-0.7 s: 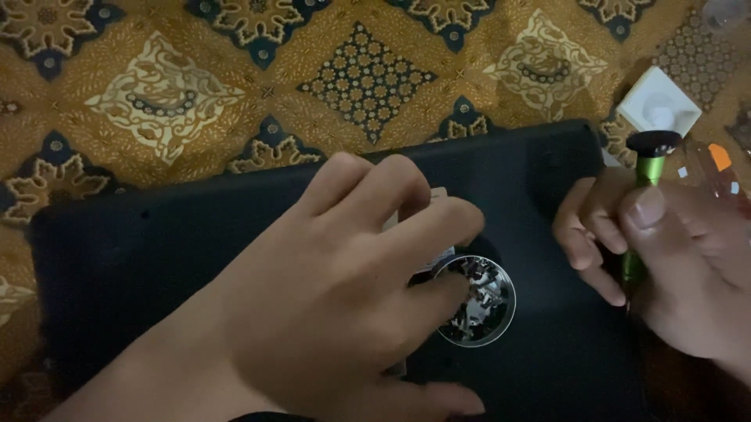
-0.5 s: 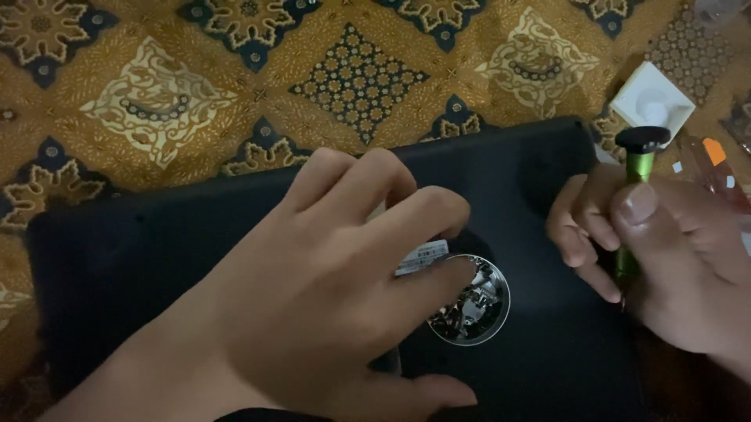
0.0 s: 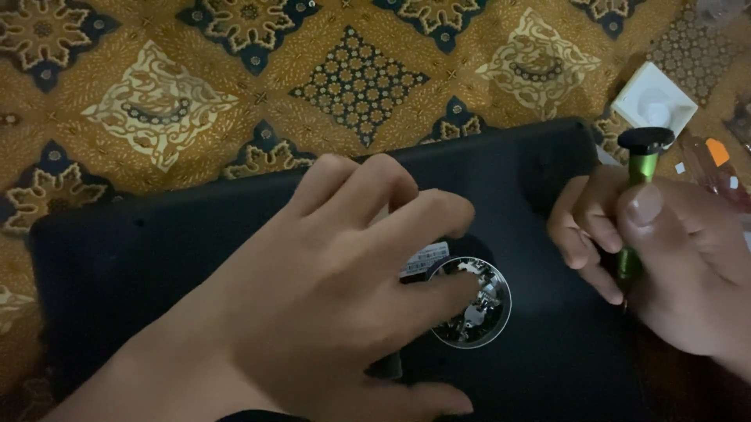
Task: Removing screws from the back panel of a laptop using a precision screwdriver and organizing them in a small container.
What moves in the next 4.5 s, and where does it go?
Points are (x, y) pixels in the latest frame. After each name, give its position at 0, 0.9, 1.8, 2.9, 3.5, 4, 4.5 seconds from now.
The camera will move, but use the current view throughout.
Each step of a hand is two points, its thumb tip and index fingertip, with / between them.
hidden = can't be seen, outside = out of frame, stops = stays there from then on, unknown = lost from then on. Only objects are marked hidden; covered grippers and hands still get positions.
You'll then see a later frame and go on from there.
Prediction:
green precision screwdriver: (635, 218) (676, 217) (621, 246) (638, 322) (637, 285) (672, 287) (689, 287)
left hand: (472, 409)/(460, 295) (475, 324)/(476, 285) (475, 373)/(446, 285) (425, 357)/(411, 349) (357, 358)/(367, 352) (363, 359)/(369, 350) (468, 303)/(463, 314)
right hand: (625, 189)/(604, 252) (695, 188)/(616, 256) (606, 238)/(557, 243) (630, 310)/(594, 310) (597, 274)/(602, 313) unknown

